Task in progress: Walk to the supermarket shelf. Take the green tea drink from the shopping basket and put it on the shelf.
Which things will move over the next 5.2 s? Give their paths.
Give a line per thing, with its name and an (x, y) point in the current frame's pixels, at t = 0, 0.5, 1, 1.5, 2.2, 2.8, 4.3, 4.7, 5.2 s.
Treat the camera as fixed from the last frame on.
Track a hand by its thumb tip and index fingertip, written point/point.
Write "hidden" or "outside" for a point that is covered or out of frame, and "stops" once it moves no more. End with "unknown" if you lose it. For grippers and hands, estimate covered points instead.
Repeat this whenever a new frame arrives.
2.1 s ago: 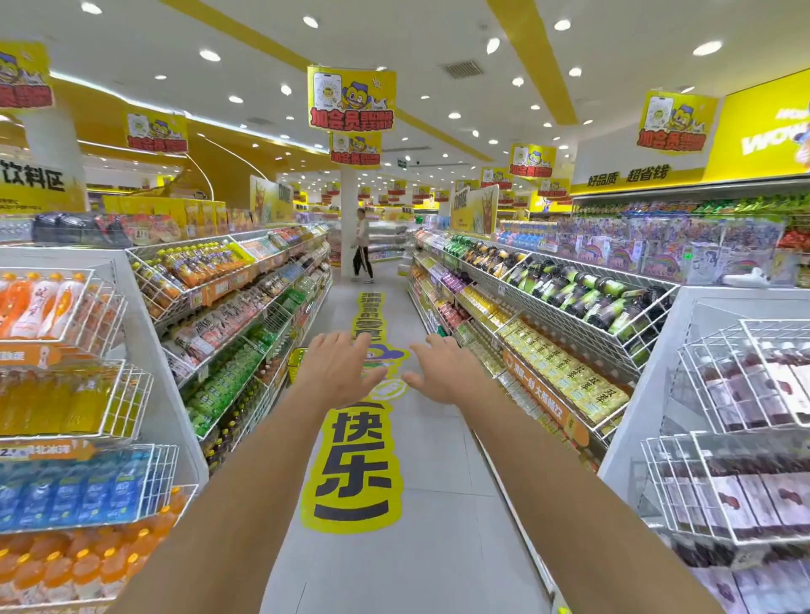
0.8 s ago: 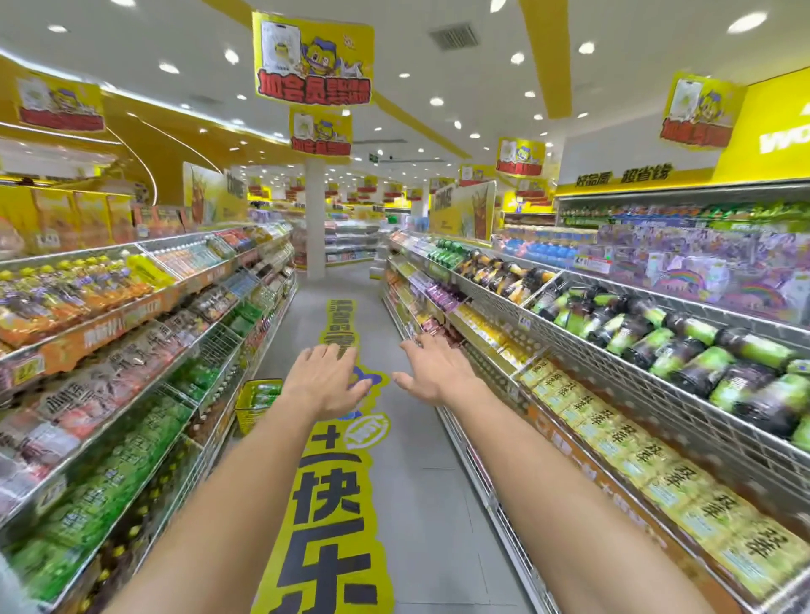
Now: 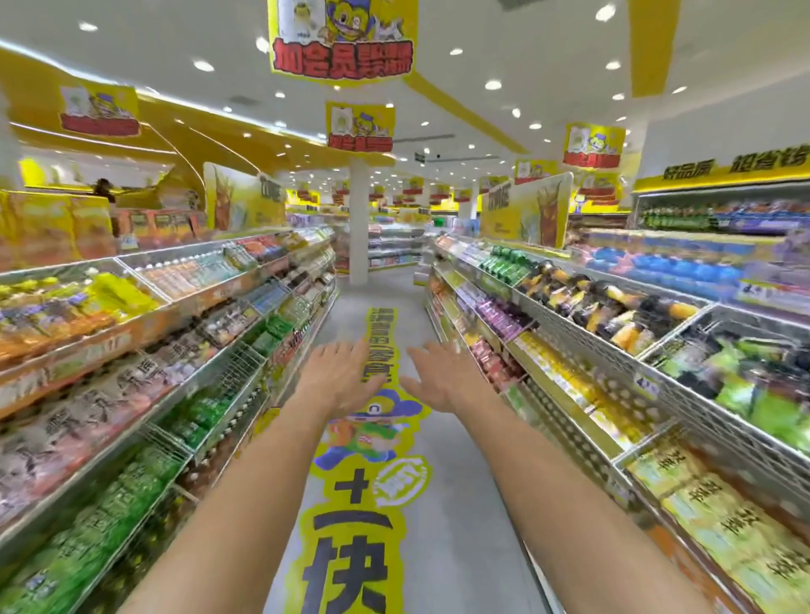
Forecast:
left hand: (383, 375)/(362, 350) (399, 334)/(387, 318) (394, 300)/(385, 292) (396, 275)/(386, 270) (381, 263)/(375, 258) (345, 265)/(338, 262) (282, 357)/(271, 363) (282, 397)/(274, 404) (281, 415)/(276, 425)
right hand: (402, 378)/(413, 349) (413, 336)/(422, 322) (404, 301)/(411, 292) (399, 278)/(403, 271) (387, 267)/(390, 261) (348, 265)/(348, 261) (284, 356)/(276, 358) (287, 393)/(284, 394) (282, 420)/(280, 418)

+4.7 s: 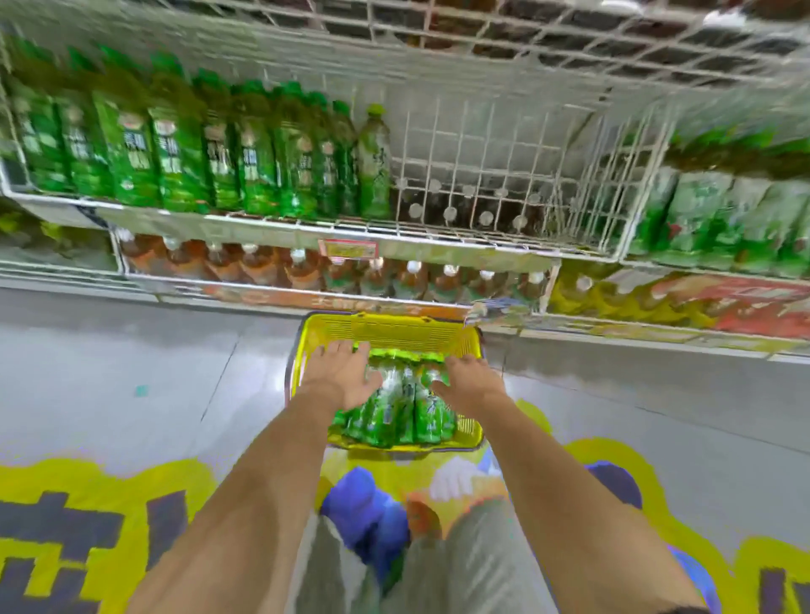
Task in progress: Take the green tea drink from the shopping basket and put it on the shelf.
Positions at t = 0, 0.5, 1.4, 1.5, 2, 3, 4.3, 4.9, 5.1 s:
green tea bottle: (383, 403) (383, 403) (385, 385) (383, 360) (381, 200) (412, 170) stops
green tea bottle: (432, 405) (432, 405) (420, 370) (421, 348) (428, 197) (445, 175) stops
left hand: (378, 374)/(359, 353) (401, 375)/(380, 366) (409, 364)/(383, 331) (408, 343)/(380, 299) (418, 162)/(380, 122) (426, 153)/(413, 115) (423, 162)/(412, 123) (406, 251)/(386, 208) (403, 274)/(384, 235)
right hand: (432, 382)/(451, 371) (417, 377)/(438, 366) (410, 348)/(432, 325) (409, 329)/(432, 301) (416, 157)/(454, 130) (439, 153)/(448, 139) (438, 160)/(452, 135) (413, 246)/(433, 202) (407, 268)/(427, 228)

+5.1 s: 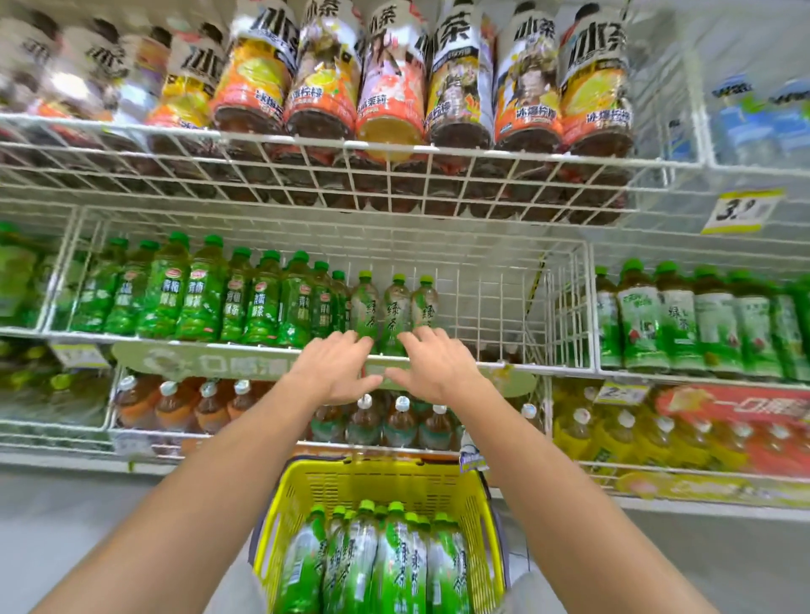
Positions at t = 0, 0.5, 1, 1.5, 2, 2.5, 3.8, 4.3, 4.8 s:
green tea bottle: (358, 560) (358, 560) (350, 572) (350, 566) (363, 475) (444, 287) (450, 315) (447, 321) (448, 323)
green tea bottle: (392, 560) (392, 560) (392, 573) (390, 567) (403, 474) (484, 288) (478, 319) stops
left hand: (383, 376)/(366, 346) (364, 493)/(345, 468) (375, 542)/(352, 528) (369, 534)/(354, 518) (388, 452)/(367, 432) (471, 268)/(446, 255) (470, 300)/(455, 269) (462, 305)/(447, 280) (461, 303)/(450, 282)
right hand: (386, 369)/(404, 339) (391, 491)/(409, 464) (381, 542)/(406, 530) (376, 541)/(403, 510) (393, 457)/(420, 421) (471, 271)/(496, 251) (473, 306)/(480, 291) (462, 308)/(476, 296) (464, 309)/(476, 298)

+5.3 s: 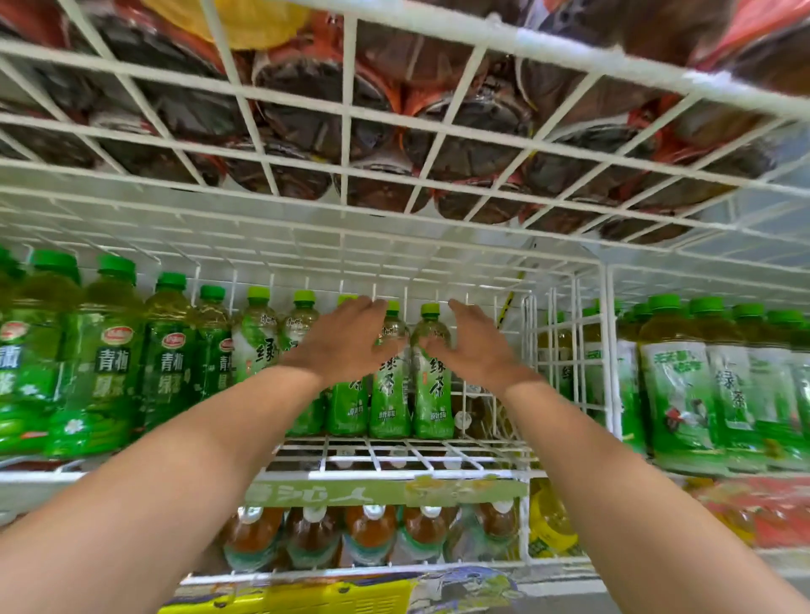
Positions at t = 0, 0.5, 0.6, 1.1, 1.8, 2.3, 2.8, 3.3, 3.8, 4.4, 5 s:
green tea bottle: outside outside outside outside outside outside outside outside (374, 444) (441, 386) (499, 373)
green tea bottle: outside outside outside outside outside outside outside outside (477, 487) (530, 405) (571, 372)
left hand: (403, 344)/(381, 313) (313, 425)/(278, 360) (286, 463)/(256, 376) outside/(176, 578) outside outside outside outside/(236, 602) (407, 427)/(366, 325) (466, 360)/(427, 302) (523, 350)/(485, 320)
right hand: (421, 341)/(450, 305) (383, 439)/(419, 371) (357, 467)/(391, 380) outside/(301, 530) outside outside outside outside/(365, 578) (437, 397)/(503, 333) (492, 365)/(522, 301) (526, 358)/(558, 310)

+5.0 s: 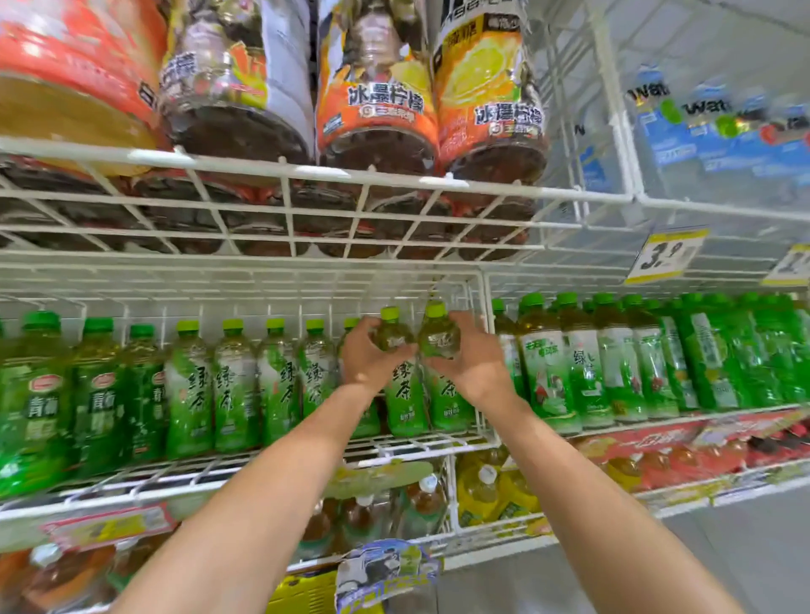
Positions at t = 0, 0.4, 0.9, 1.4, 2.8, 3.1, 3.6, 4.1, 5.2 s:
green tea bottle: (443, 368) (428, 372) stops
left hand: (421, 353)/(392, 330) (414, 354)/(392, 341) (413, 358)/(387, 317) (410, 359)/(386, 321) (362, 353)/(337, 340) (291, 395)/(253, 369) (104, 533)/(59, 484) outside outside
right hand: (424, 359)/(450, 316) (418, 359)/(437, 328) (416, 361)/(434, 342) (414, 359)/(424, 312) (372, 347)/(395, 328) (323, 392)/(358, 355) (122, 532)/(179, 441) outside/(240, 610) outside

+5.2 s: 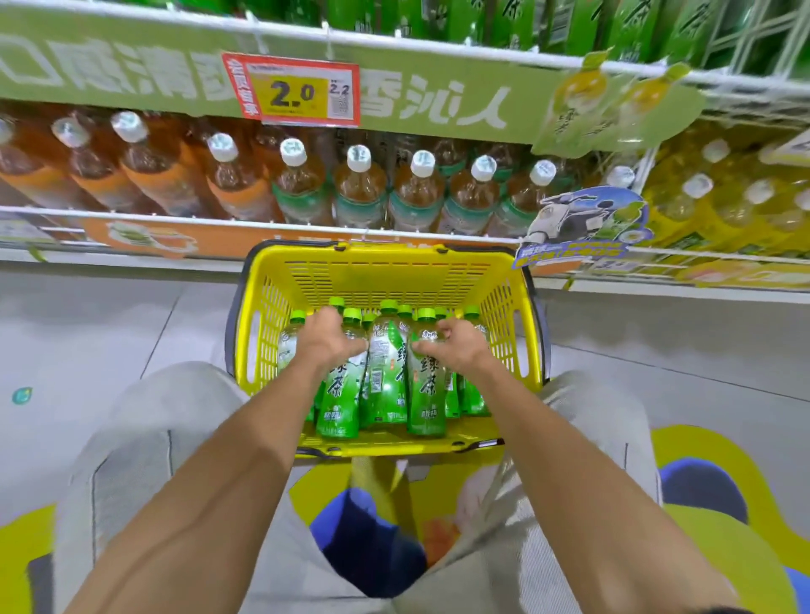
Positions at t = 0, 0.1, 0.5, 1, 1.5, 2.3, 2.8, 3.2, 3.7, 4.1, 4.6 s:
green tea bottle: (343, 380) (341, 379) (353, 376) (303, 186) outside outside outside outside stops
green tea bottle: (427, 376) (427, 375) (419, 373) (405, 189) outside outside outside outside stops
left hand: (365, 341)/(344, 332) (363, 342)/(346, 331) (385, 347)/(364, 318) (351, 126)/(297, 70) outside outside outside outside outside (359, 177)/(304, 128) (341, 328)/(310, 304)
right hand: (412, 347)/(438, 326) (410, 348)/(437, 326) (395, 348)/(421, 311) (379, 137)/(433, 80) outside outside outside outside outside (430, 175)/(463, 104) (402, 329)/(424, 291)

